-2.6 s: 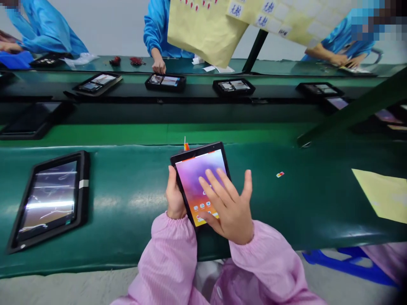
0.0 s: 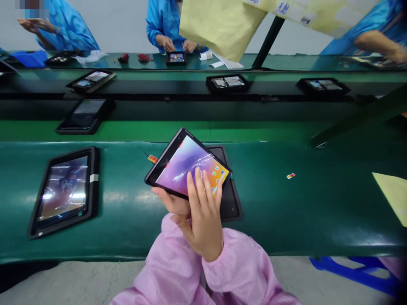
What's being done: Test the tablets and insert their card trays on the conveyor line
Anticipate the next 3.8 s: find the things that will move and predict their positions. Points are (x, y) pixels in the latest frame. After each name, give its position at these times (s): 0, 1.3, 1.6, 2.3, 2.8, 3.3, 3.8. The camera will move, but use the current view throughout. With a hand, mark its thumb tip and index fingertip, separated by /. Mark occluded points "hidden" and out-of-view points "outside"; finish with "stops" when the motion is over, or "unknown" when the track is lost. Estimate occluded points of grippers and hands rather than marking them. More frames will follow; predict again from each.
black tablet: (188, 167) (206, 170) (217, 167) (215, 170) (214, 175) (209, 187) (211, 174)
black foam tray: (219, 188) (219, 188) (219, 188) (219, 188) (219, 188) (219, 188) (213, 175)
small orange card tray: (153, 158) (187, 137) (219, 136) (211, 146) (230, 117) (253, 160) (255, 209)
left hand: (151, 185)/(174, 159) (172, 159)/(192, 156) (189, 154)/(198, 169) (185, 163)/(190, 178) (182, 155)/(190, 175) (195, 163)/(192, 155) (218, 216)/(190, 173)
right hand: (176, 210)/(190, 173) (233, 149)/(225, 133) (222, 134)/(219, 139) (213, 146)/(215, 148) (234, 106)/(236, 113) (258, 153)/(255, 156) (257, 206)/(253, 207)

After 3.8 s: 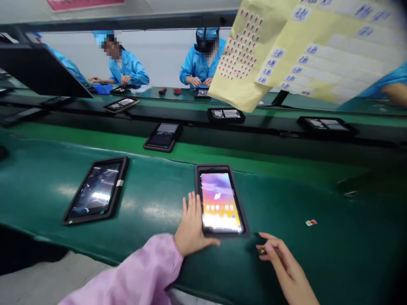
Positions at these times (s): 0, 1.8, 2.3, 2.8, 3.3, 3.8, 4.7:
black tablet: (220, 201) (156, 221) (140, 201) (127, 183) (108, 172) stops
black tablet: (97, 190) (108, 191) (98, 196) (2, 273) (171, 225) (214, 233) (222, 220)
black foam tray: (221, 202) (156, 223) (140, 204) (126, 186) (107, 174) stops
black foam tray with white tape: (98, 191) (110, 193) (99, 199) (12, 275) (172, 229) (214, 237) (213, 247)
small orange card tray: (262, 251) hidden hidden hidden (209, 198) (241, 222) (244, 233)
left hand: (221, 248)/(199, 195) (86, 204)/(81, 212) (76, 208)/(80, 213) outside (148, 249)/(156, 225) (219, 216)/(210, 190) (221, 217)/(210, 185)

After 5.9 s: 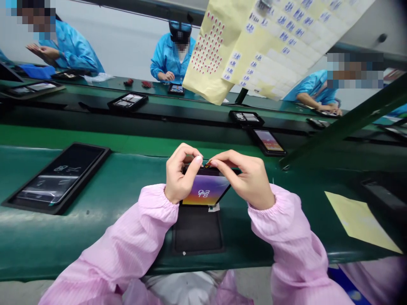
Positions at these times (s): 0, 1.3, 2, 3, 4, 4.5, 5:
black tablet: (203, 186) (198, 186) (198, 186) (201, 184) (205, 181) (203, 174) (199, 176)
small orange card tray: (209, 164) (203, 169) (203, 168) (204, 168) (206, 163) (201, 143) (195, 143)
left hand: (201, 158)/(200, 160) (197, 160)/(196, 164) (197, 159)/(196, 164) (199, 160)/(199, 163) (197, 153)/(201, 156) (182, 143)/(202, 148) (182, 149)/(199, 156)
right hand: (214, 163)/(211, 165) (208, 169)/(207, 176) (206, 168)/(205, 169) (208, 167)/(207, 174) (213, 167)/(211, 149) (213, 195)/(206, 180) (219, 175)/(220, 163)

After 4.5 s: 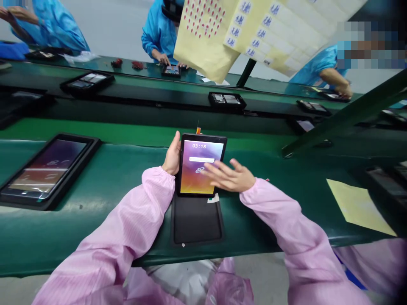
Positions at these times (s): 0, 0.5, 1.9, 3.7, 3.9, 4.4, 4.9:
black tablet: (202, 165) (197, 167) (195, 171) (182, 141) (174, 139) (161, 134) (161, 132)
small orange card tray: (198, 130) (192, 131) (188, 134) (153, 114) (135, 117) (102, 115) (98, 114)
left hand: (177, 131)/(200, 136) (178, 138)/(197, 145) (177, 141)/(196, 144) (135, 136)/(167, 121) (120, 145)/(151, 121) (87, 152)/(127, 109) (84, 153)/(108, 105)
right hand: (212, 187)/(205, 171) (219, 165)/(220, 152) (212, 167)/(212, 154) (181, 166)/(194, 133) (155, 173)/(177, 134) (149, 214)/(161, 154) (147, 213)/(165, 166)

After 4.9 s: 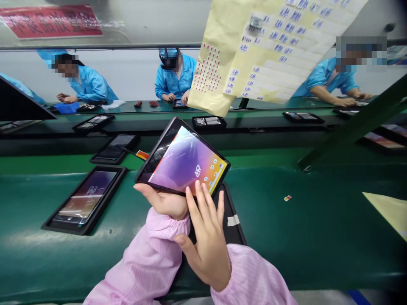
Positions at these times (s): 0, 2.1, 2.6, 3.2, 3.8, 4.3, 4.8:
black tablet: (183, 163) (203, 179) (201, 181) (205, 189) (229, 208) (224, 209) (232, 240)
black tablet in foam tray: (116, 149) hidden (51, 212) stops
small orange card tray: (142, 155) (196, 153) (195, 157) (193, 153) (204, 166) (204, 167) (215, 189)
right hand: (177, 232)/(188, 189) (234, 187)/(214, 183) (234, 189)/(213, 183) (238, 198)/(214, 186) (204, 224)/(212, 191) (210, 241)/(211, 216) (218, 189)/(217, 191)

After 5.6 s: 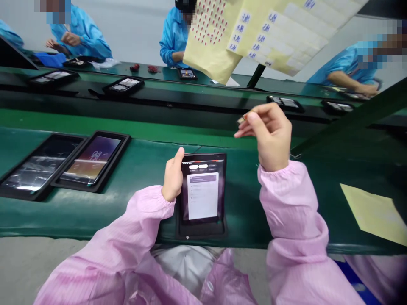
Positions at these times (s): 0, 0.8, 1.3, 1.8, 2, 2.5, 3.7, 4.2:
black tablet: (92, 160) (92, 160) (92, 160) (92, 160) (98, 157) (124, 216) (197, 200) (200, 200)
black tablet: (203, 188) (198, 191) (196, 177) (202, 118) stops
black foam tray: (93, 163) (93, 163) (93, 163) (93, 163) (101, 160) (124, 219) (197, 202) (200, 204)
black foam tray with white tape: (202, 208) (197, 203) (199, 182) (203, 122) stops
small orange card tray: (242, 120) (251, 192) stops
left hand: (182, 149)/(193, 160) (186, 191)/(171, 159) (199, 217)/(179, 184) (164, 126)/(147, 121) (100, 128)/(89, 135) (147, 181)/(149, 179) (202, 176)/(193, 166) (199, 162)/(194, 168)
right hand: (245, 123)/(245, 125) (211, 240)/(201, 218) (228, 205)/(230, 182) (230, 199)/(234, 182) (229, 198)/(231, 181) (176, 238)/(191, 201) (208, 199)/(218, 187) (201, 204)/(220, 182)

